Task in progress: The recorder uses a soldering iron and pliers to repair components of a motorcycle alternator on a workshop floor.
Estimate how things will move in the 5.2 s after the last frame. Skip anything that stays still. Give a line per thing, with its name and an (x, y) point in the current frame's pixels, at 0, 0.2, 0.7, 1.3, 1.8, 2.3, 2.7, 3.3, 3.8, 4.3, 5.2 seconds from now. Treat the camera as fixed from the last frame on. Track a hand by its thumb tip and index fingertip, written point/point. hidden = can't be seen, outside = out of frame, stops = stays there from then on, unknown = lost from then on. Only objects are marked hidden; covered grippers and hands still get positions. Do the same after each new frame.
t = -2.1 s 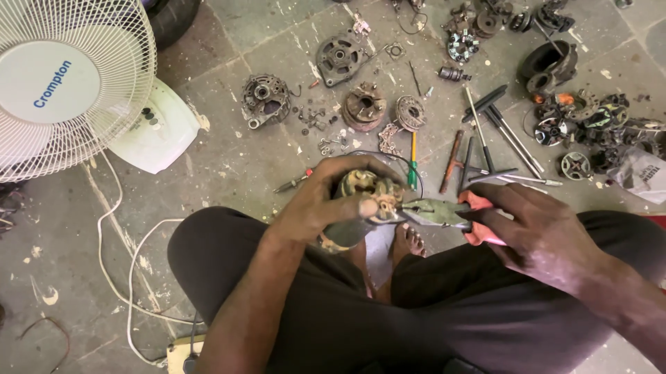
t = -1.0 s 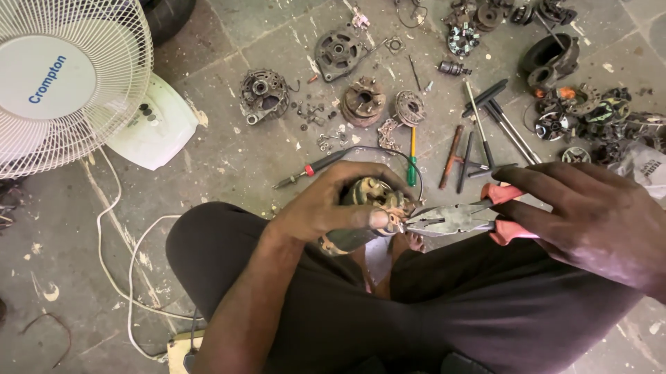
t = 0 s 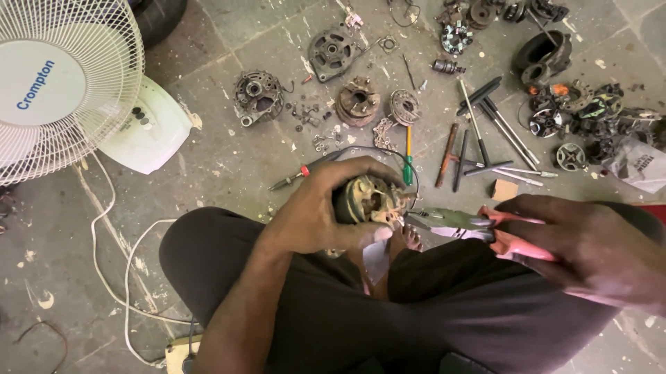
red-handled pliers: (485, 229) (490, 225) (482, 232) (482, 229) (484, 227) (485, 225) (486, 223) (498, 239) (494, 214) (489, 205) (487, 199)
cylindrical motor with brush plate: (367, 206) (370, 202) (371, 212) (372, 215) (374, 213) (375, 210) (373, 210) (374, 215) (372, 204) (371, 197) (370, 189)
left hand: (380, 238)/(394, 184) (383, 231)/(394, 175) (393, 250)/(389, 180) (405, 248)/(395, 176) (400, 245)/(393, 176) (395, 245)/(393, 176) (391, 244)/(393, 180) (395, 249)/(396, 184) (395, 233)/(391, 167) (400, 220)/(384, 160) (401, 208)/(380, 153)
right hand: (519, 263)/(493, 241) (516, 264)/(492, 225) (491, 257)/(482, 228) (501, 257)/(484, 221) (510, 254)/(498, 227) (517, 255)/(505, 225) (537, 247)/(503, 220) (541, 278)/(507, 253) (513, 236)/(516, 197) (517, 222)/(516, 193) (517, 213)/(515, 189)

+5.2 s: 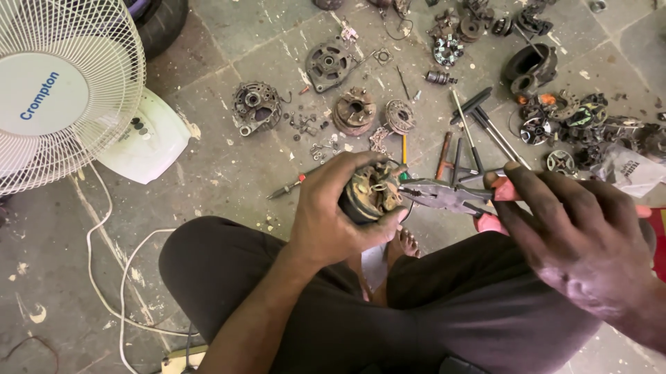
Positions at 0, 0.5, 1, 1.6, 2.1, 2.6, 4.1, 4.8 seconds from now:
red-handled pliers: (483, 203) (477, 200) (490, 198) (487, 205) (491, 210) (510, 195) (453, 229) (459, 227)
cylindrical motor with brush plate: (370, 194) (371, 200) (377, 201) (379, 204) (381, 209) (357, 203) (359, 211) (368, 220)
left hand: (400, 212)/(380, 158) (395, 219)/(381, 163) (396, 225)/(392, 170) (399, 230)/(394, 174) (398, 236)/(395, 182) (358, 202)/(377, 166) (381, 234)/(367, 180) (387, 243)/(382, 189)
right hand: (512, 215)/(510, 192) (521, 208)/(508, 188) (525, 206)/(521, 189) (524, 211)/(512, 189) (528, 215)/(517, 190) (532, 225)/(515, 195) (461, 254)/(452, 221) (474, 257)/(460, 226)

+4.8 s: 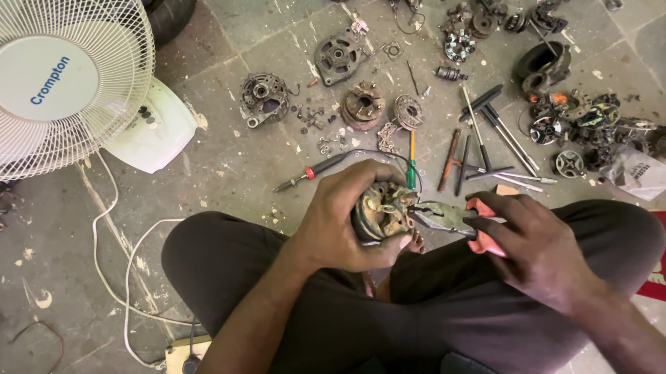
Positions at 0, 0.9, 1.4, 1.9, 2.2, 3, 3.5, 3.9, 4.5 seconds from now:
red-handled pliers: (470, 223) (496, 215) (496, 206) (493, 199) (494, 195) (457, 230) (455, 231) (455, 228) (513, 207)
cylindrical motor with brush plate: (382, 213) (387, 215) (387, 209) (386, 206) (386, 206) (376, 204) (377, 206) (372, 204) (383, 201)
left hand: (401, 236)/(397, 181) (405, 242)/(399, 183) (404, 232)/(398, 182) (403, 228)/(399, 186) (403, 228)/(399, 186) (414, 210)/(367, 172) (413, 213)/(370, 179) (410, 210)/(366, 175) (403, 223)/(393, 168)
right hand: (484, 254)/(473, 222) (527, 218)/(518, 195) (505, 225)/(519, 187) (526, 186)/(531, 174) (519, 190)/(538, 170) (457, 260)/(462, 219) (461, 267)/(458, 220) (469, 260)/(464, 226) (542, 224)/(533, 190)

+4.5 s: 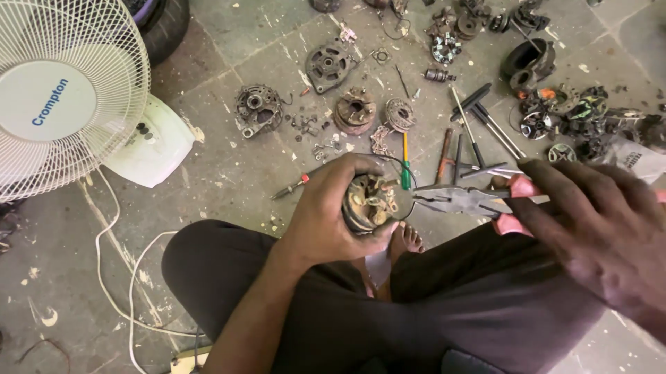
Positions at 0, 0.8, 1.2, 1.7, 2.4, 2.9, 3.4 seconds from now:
red-handled pliers: (497, 205) (479, 198) (472, 197) (475, 196) (479, 199) (482, 202) (488, 199)
left hand: (390, 224)/(377, 172) (392, 239)/(387, 189) (390, 238)/(390, 194) (387, 240)/(387, 193) (390, 238)/(387, 190) (391, 227)/(378, 177) (388, 224)/(373, 175)
right hand: (526, 219)/(516, 187) (517, 189)/(506, 174) (509, 185)/(495, 156) (516, 183)/(513, 173) (525, 181)/(518, 176) (509, 213)/(513, 186) (505, 224)/(516, 182)

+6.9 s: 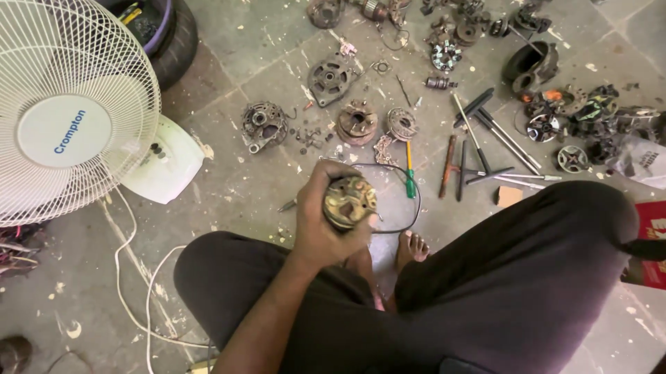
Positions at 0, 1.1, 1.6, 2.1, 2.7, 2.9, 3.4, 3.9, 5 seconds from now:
red-handled pliers: hidden (447, 145) (443, 154) (452, 153) (463, 145) (456, 153) (456, 162) (452, 168) (450, 171)
cylindrical motor with brush plate: (350, 203) (360, 204) (363, 205) (370, 208) (369, 209) stops
left hand: (370, 215)/(352, 178) (383, 214)/(363, 180) (389, 216)/(363, 183) (394, 219)/(368, 183) (394, 221)/(364, 185) (393, 222)/(369, 188) (390, 228)/(377, 194) (387, 231)/(373, 198) (392, 225)/(365, 192)

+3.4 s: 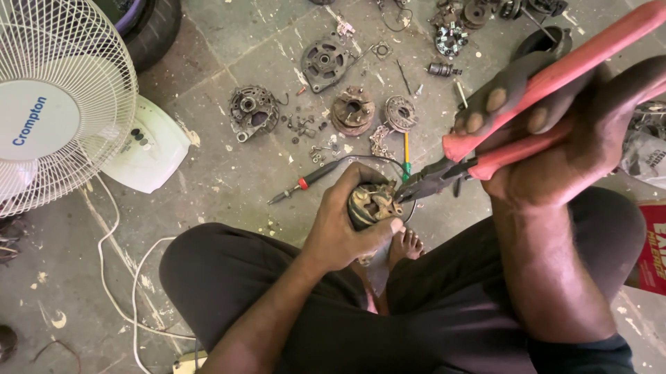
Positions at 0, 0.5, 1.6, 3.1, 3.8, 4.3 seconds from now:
red-handled pliers: (475, 154) (470, 161) (466, 161) (458, 177) (465, 185) (469, 182)
cylindrical motor with brush plate: (373, 207) (371, 210) (372, 206) (372, 214) (380, 218) (367, 212)
left hand: (397, 224)/(383, 185) (394, 226)/(379, 190) (399, 219)/(370, 184) (400, 214)/(369, 181) (408, 220)/(379, 186) (392, 231)/(378, 191)
right hand: (625, 101)/(553, 120) (620, 124)/(532, 142) (577, 130)/(598, 81) (573, 167)/(578, 138) (651, 173)/(587, 115) (587, 189)/(508, 172)

